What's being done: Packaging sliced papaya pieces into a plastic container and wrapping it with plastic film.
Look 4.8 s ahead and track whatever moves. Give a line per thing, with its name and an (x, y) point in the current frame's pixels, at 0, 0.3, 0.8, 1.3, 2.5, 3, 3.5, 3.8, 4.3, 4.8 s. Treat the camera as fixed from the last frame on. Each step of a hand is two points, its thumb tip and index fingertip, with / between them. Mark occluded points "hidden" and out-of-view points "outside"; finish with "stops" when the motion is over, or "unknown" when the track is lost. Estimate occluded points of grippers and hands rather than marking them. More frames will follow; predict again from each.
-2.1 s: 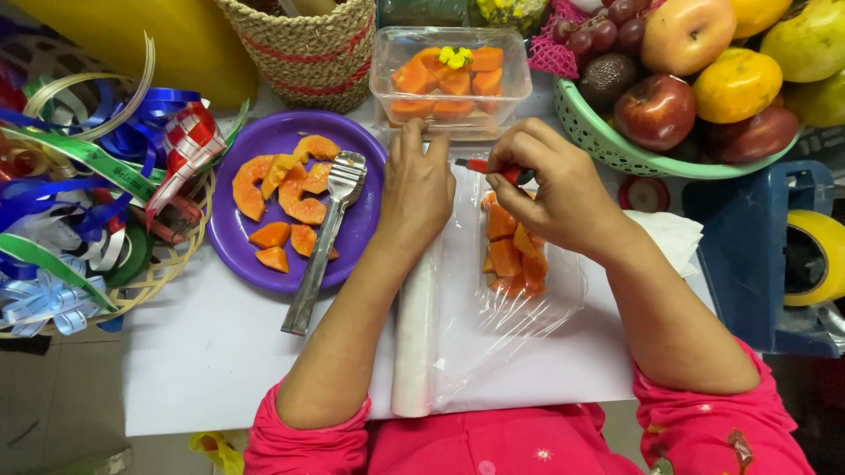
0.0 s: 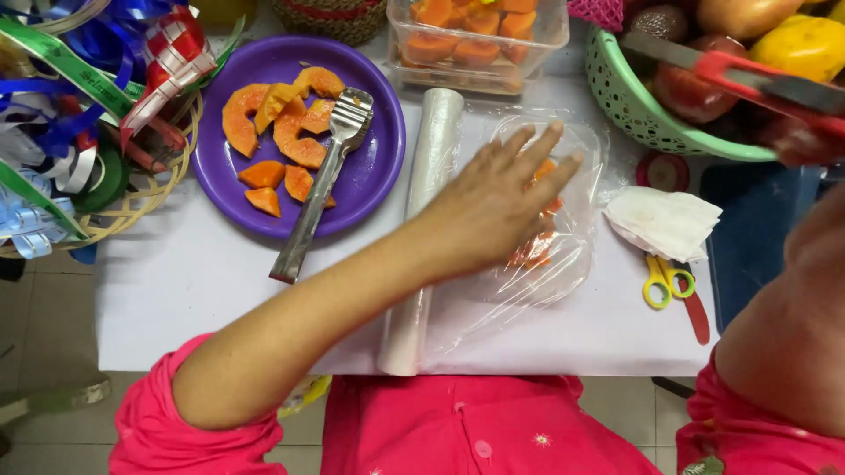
red utility knife: (753, 82) (649, 298) (483, 253) (463, 237) (471, 296) (467, 275) (474, 338) (485, 378) (615, 407) (734, 357)
clear plastic film sheet: (515, 270) (514, 265) (519, 249) (521, 241) (515, 261) stops
left hand: (548, 226)/(575, 159) (579, 176)/(613, 135) (576, 175)/(600, 158) (577, 175)/(605, 158) (572, 175)/(605, 153) (571, 173)/(607, 151) (573, 170)/(606, 152) (573, 170)/(606, 152) (570, 179)/(604, 140) (593, 151)/(607, 110)
right hand: (795, 238)/(791, 250) (688, 348)/(686, 305) (468, 296)/(478, 279) (447, 264)/(449, 255) (461, 341)/(465, 334) (455, 316)/(457, 308) (466, 384)/(472, 377) (477, 454)/(491, 431) (644, 455)/(626, 420) (824, 384)/(766, 363)

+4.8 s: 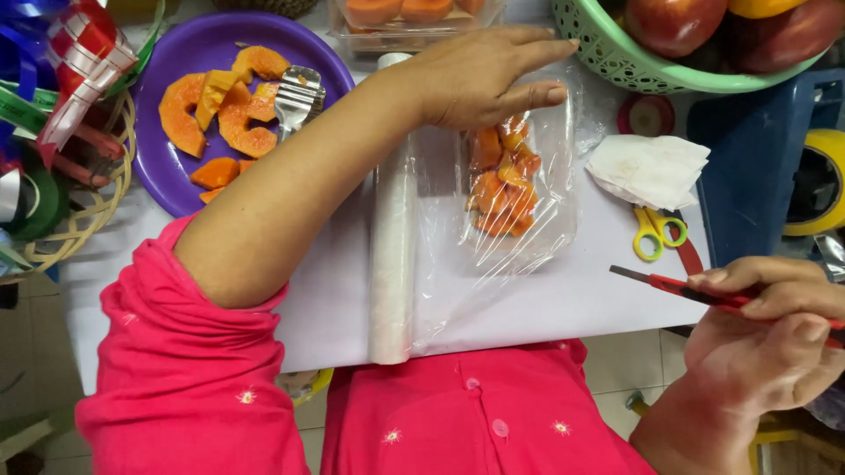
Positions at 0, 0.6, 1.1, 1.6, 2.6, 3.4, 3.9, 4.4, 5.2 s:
red utility knife: (726, 301) (584, 263) (605, 276) (610, 295) (567, 330) (540, 323) (500, 311) (480, 314) (551, 335)
clear plastic film sheet: (495, 231) (502, 257) (498, 255) stops
left hand: (561, 94)/(574, 46) (535, 243)/(575, 209) (535, 238)/(581, 208) (534, 236)/(579, 208) (535, 241)/(579, 207) (536, 238)/(579, 209) (541, 232)/(580, 206) (544, 234)/(580, 205) (537, 238)/(581, 202)
right hand: (822, 320)/(761, 302) (550, 265)/(567, 275) (566, 270)/(567, 247) (569, 270)/(574, 281) (588, 365)/(554, 324) (554, 355)/(522, 315) (500, 327)/(489, 310) (489, 331)/(473, 323) (556, 357)/(536, 341)

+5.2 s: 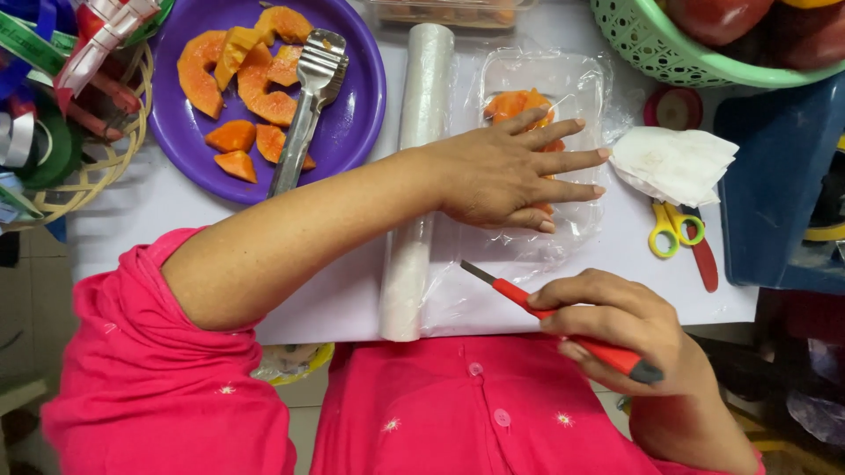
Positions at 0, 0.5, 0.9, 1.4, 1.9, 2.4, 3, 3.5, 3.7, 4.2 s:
red utility knife: (561, 322) (607, 313) (621, 308) (663, 282) (669, 264) (666, 269) (622, 237) (608, 224) (595, 217) (603, 223)
clear plastic film sheet: (508, 241) (517, 243) (526, 237) (526, 237) (528, 232) (531, 233) (517, 223) (511, 216) (505, 208) (501, 199)
left hand: (551, 226)/(598, 193) (549, 238)/(603, 184) (564, 225)/(622, 153) (495, 354)/(506, 335) (473, 341)/(487, 295) (485, 359)/(480, 281) (479, 284)/(523, 290) (483, 279)/(487, 240) (475, 269)/(480, 229) (486, 279)/(504, 250)
right hand: (565, 344)/(545, 327) (624, 328)/(603, 315) (658, 323)/(636, 308) (710, 303)/(676, 284) (745, 278)/(698, 274) (721, 342)/(679, 291) (574, 255)/(600, 256) (566, 244)/(592, 242) (555, 233)/(577, 232) (583, 252)/(607, 249)

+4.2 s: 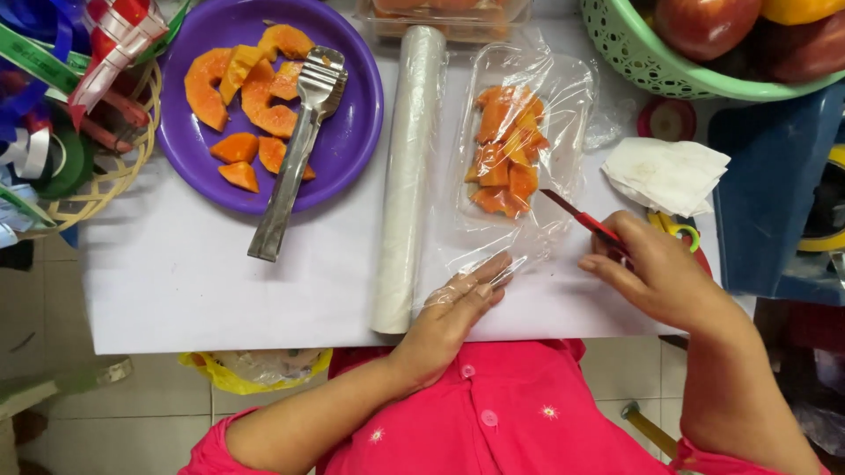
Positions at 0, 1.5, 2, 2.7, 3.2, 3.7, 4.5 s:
red utility knife: (605, 234) (499, 257) (512, 261) (562, 269) (579, 253) (544, 277) (594, 258)
left hand: (488, 289)/(506, 261) (473, 268)/(500, 254) (462, 269)/(497, 274) (462, 272)/(492, 265) (490, 380)/(496, 360) (430, 254)/(443, 220) (428, 242)/(436, 245)
right hand: (585, 263)/(609, 259) (525, 271)/(536, 269) (544, 275)/(553, 275) (577, 286)/(598, 282) (586, 276)/(589, 259) (552, 289)/(553, 276) (562, 278)/(588, 276)

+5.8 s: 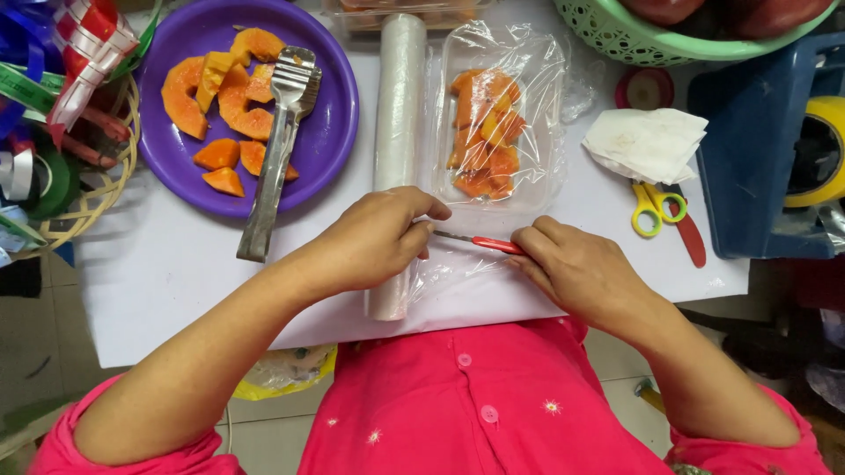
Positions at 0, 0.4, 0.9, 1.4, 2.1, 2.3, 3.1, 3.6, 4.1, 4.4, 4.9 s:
red utility knife: (504, 245) (524, 247) (584, 91) (577, 23) (574, 7) (572, 7) (565, 34) (570, 38) (597, 155) (566, 255) (547, 259)
clear plastic film sheet: (488, 205) (491, 194) (491, 194) (489, 175) (484, 184) (484, 182) (486, 190) (490, 193) (490, 193) (488, 201) (488, 203)
left hand: (425, 224)/(441, 216) (417, 205)/(429, 195) (443, 52)/(470, 10) (458, 26)/(479, 18) (450, 46)/(448, 49) (452, 42)/(448, 42) (436, 43)/(437, 50) (411, 113)/(406, 94) (473, 339)/(489, 312) (462, 311)/(467, 279) (480, 271)/(486, 261)
right hand: (515, 261)/(524, 252) (534, 262)/(537, 250) (581, 113)/(571, 100) (564, 43)/(554, 28) (558, 31)/(543, 18) (557, 32)/(544, 14) (550, 48)/(544, 36) (573, 55)/(569, 30) (587, 177)/(573, 149) (578, 271)/(562, 257) (561, 281)/(554, 264)

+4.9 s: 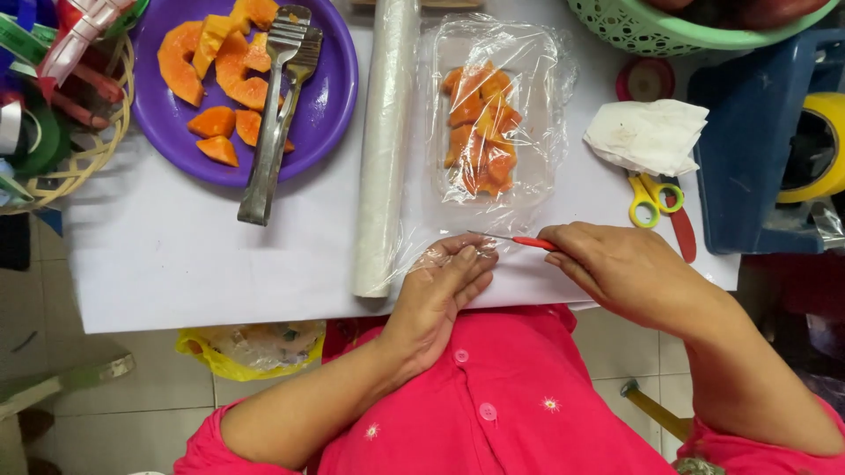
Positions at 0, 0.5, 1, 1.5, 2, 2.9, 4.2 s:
red utility knife: (539, 243) (533, 246) (520, 241) (496, 239) (524, 244) (594, 246) (629, 225)
left hand: (471, 250)/(477, 242) (477, 243)/(492, 242) (476, 244)/(492, 243) (478, 249)/(496, 245) (436, 227)/(480, 246) (432, 235)/(466, 245) (445, 228)/(470, 235)
right hand: (552, 264)/(545, 249) (552, 262)/(570, 256) (583, 263)/(565, 254) (548, 250)/(539, 262) (549, 259)/(560, 257) (614, 266)/(642, 267) (656, 245)/(680, 250)

